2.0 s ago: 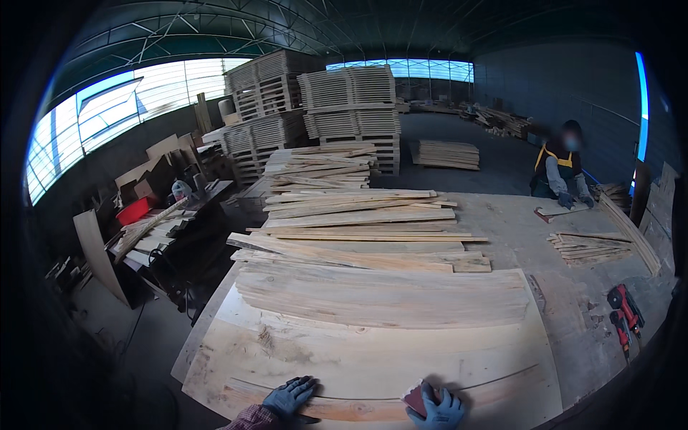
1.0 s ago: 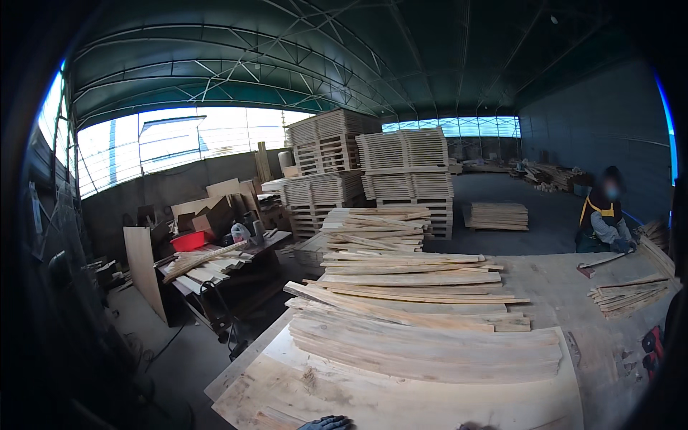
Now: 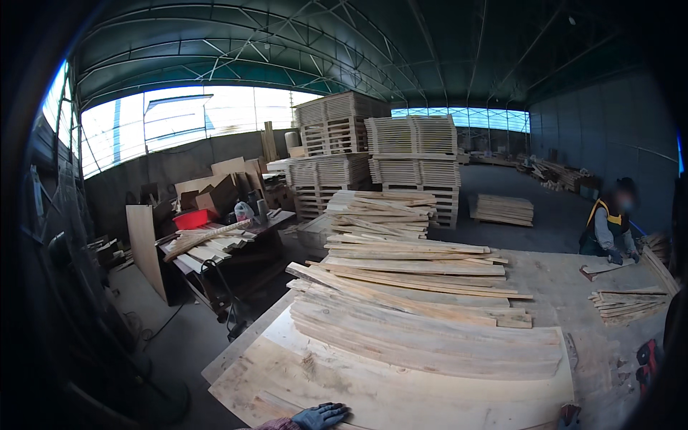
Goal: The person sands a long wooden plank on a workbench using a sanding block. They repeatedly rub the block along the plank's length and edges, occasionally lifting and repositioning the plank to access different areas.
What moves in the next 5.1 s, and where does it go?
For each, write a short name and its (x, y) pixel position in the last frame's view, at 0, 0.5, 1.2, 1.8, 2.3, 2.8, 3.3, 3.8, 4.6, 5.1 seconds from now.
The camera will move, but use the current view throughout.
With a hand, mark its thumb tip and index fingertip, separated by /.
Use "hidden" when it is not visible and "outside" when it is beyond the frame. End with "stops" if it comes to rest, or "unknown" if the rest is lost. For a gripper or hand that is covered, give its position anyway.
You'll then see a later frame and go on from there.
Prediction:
maroon sanding block: (570, 413) outside outside outside (261, 399) outside outside (250, 393) (267, 398) (297, 409)
left hand: outside/(346, 415) outside/(339, 410) outside/(344, 409) outside (272, 410)/(265, 389) outside outside/(366, 416) (263, 408)/(255, 382) (282, 416)/(278, 387) (313, 420)/(297, 392)
right hand: (551, 423)/(574, 407) outside/(469, 428) outside/(369, 421) (471, 422)/(483, 404) (479, 420)/(487, 405) (487, 419)/(495, 405) unknown

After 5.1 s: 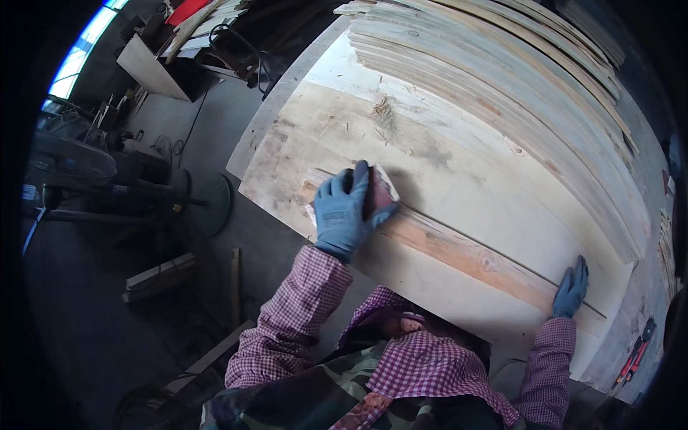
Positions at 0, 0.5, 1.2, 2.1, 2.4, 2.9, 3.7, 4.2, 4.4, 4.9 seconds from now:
long wooden plank: (462, 253) (462, 253) (451, 249) (452, 235) (450, 237) (454, 234) (459, 231) (466, 215) stops
maroon sanding block: (368, 193) (315, 204) (314, 183) (310, 171) (302, 147) (273, 191) (306, 180) (323, 139) (324, 126) (322, 126)
left hand: (389, 211)/(367, 166) (335, 212)/(297, 181) (332, 191)/(301, 158) (324, 176)/(295, 149) (314, 149)/(286, 130) (293, 195)/(260, 174) (320, 186)/(291, 160) (337, 142)/(310, 124) (339, 128)/(311, 113) (335, 129)/(310, 113)
right hand: (571, 270)/(580, 257) (569, 268)/(579, 256) (504, 295)/(520, 260) (515, 288)/(527, 251) (513, 290)/(526, 247) (515, 289)/(527, 246) (517, 284)/(530, 242) (522, 274)/(534, 233) stops

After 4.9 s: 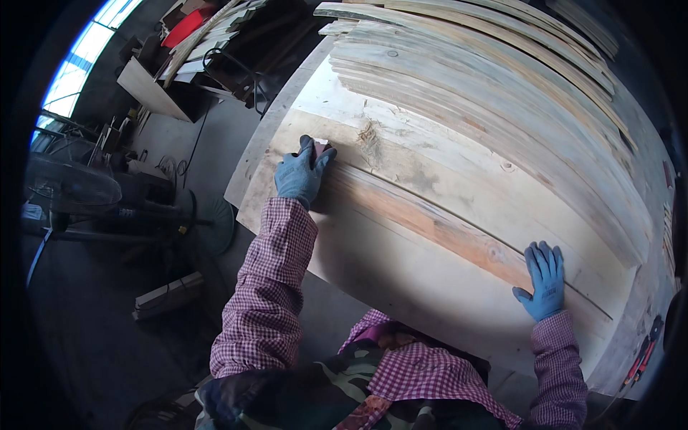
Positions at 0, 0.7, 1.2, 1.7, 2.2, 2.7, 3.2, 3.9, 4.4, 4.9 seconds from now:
long wooden plank: (462, 239) (459, 272) (472, 276) stops
maroon sanding block: (318, 153) (327, 192) (486, 277) (339, 212) (417, 249) (473, 279) (359, 225) (329, 213) (409, 243) (503, 293)
left hand: (330, 156)/(306, 140) (339, 212)/(329, 161) (486, 310)/(504, 256) (346, 233)/(344, 183) (428, 278)/(433, 220) (476, 311)/(494, 257) (368, 248)/(365, 195) (336, 230)/(322, 185) (419, 268)/(418, 207) (504, 322)/(529, 274)
right hand: (518, 291)/(529, 249) (507, 308)/(519, 266) (510, 307)/(520, 265) (549, 281)/(558, 255) (556, 281)/(565, 255) (552, 280)/(565, 255) (550, 280)/(564, 256) (552, 279)/(566, 255) (555, 282)/(570, 259) (550, 278)/(566, 255)

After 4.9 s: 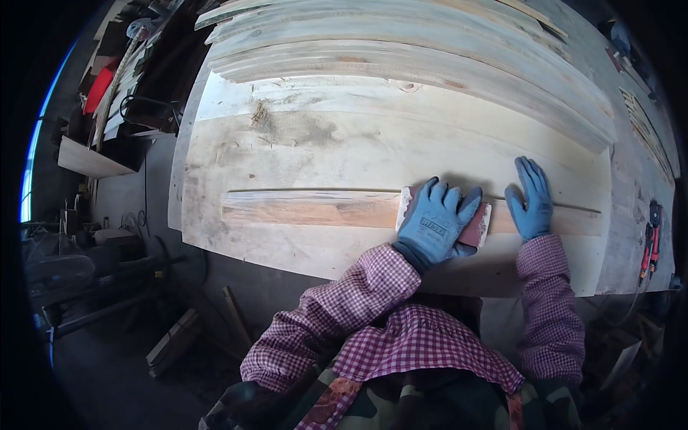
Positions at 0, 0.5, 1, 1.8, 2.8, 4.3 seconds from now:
maroon sanding block: (457, 219) (292, 194) (331, 198) (262, 189) (401, 214) (468, 206)
left hand: (471, 250)/(478, 189) (304, 206)/(272, 167) (347, 213)/(316, 165) (279, 200)/(249, 159) (419, 236)/(413, 177) (274, 182)/(274, 166)
right hand: (510, 188)/(520, 159) (509, 188)/(518, 159) (525, 187)/(528, 163) (523, 184)/(526, 161) (517, 187)/(521, 159) (449, 222)/(474, 188)

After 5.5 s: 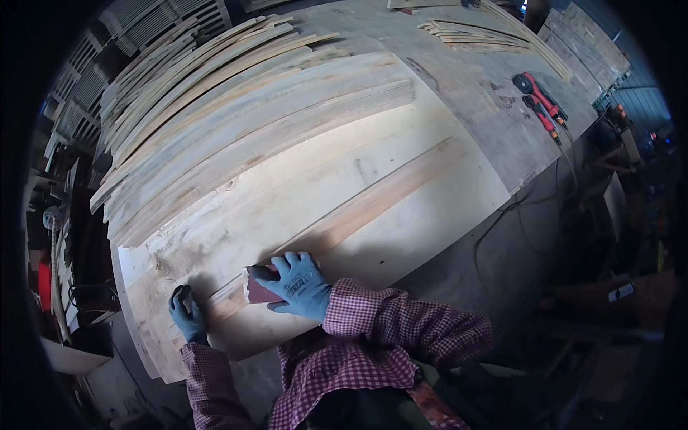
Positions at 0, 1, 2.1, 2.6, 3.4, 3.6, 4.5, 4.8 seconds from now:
long wooden plank: (335, 226) (299, 205) (249, 213) (239, 213) (244, 226) (231, 234) (246, 229) (239, 209)
maroon sanding block: (269, 285) (436, 201) (297, 310) (265, 318) (237, 346) (233, 351) (255, 254) (226, 268)
left hand: (193, 297)/(187, 289) (188, 280)/(179, 254) (193, 279)/(175, 262) (183, 283)/(171, 275) (195, 271)/(179, 255) (189, 285)/(171, 267) (195, 277)/(184, 268) (190, 255)/(176, 235)
right hand: (274, 303)/(261, 265) (432, 218)/(450, 187) (287, 292)/(274, 302) (271, 307)/(252, 304) (197, 317)/(188, 300) (240, 343)/(221, 335) (247, 243)/(256, 212) (220, 263)/(228, 230)

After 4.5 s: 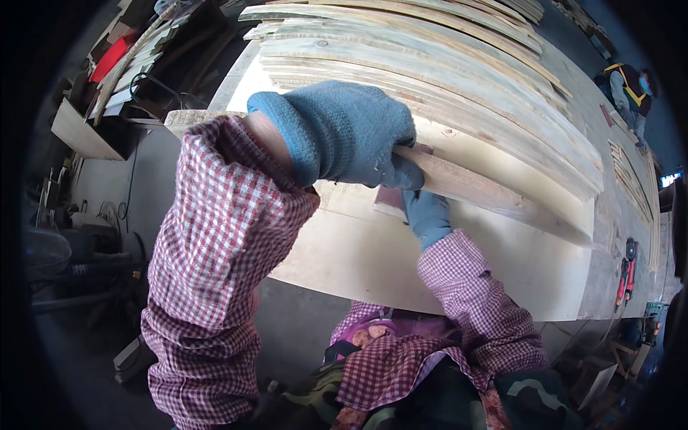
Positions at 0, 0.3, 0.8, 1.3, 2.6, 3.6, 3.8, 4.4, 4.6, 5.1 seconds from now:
long wooden plank: (446, 178) (450, 154) (442, 156) (457, 214) (480, 227) (509, 229) (509, 229) (447, 237) (411, 227) (408, 225)
maroon sanding block: (392, 196) (355, 184) (446, 244) (524, 303) (377, 210) (420, 231) (419, 228) (355, 195) (471, 235) (234, 180)
left hand: (411, 185)/(385, 158) (417, 156)/(403, 118) (398, 152)/(383, 119) (384, 217)/(370, 194) (317, 219)/(313, 160) (401, 258)/(429, 189) (411, 262)/(452, 199) (373, 219)/(357, 161) (486, 253)/(500, 204) (268, 182)/(233, 154)
right hand: (398, 181)/(425, 162) (358, 175)/(386, 153) (291, 175)/(322, 152) (523, 314)/(541, 294) (374, 243)/(377, 205) (395, 263)/(421, 197) (432, 263)/(451, 195) (476, 253)/(490, 242) (477, 254)/(494, 234) (481, 248)/(496, 238)

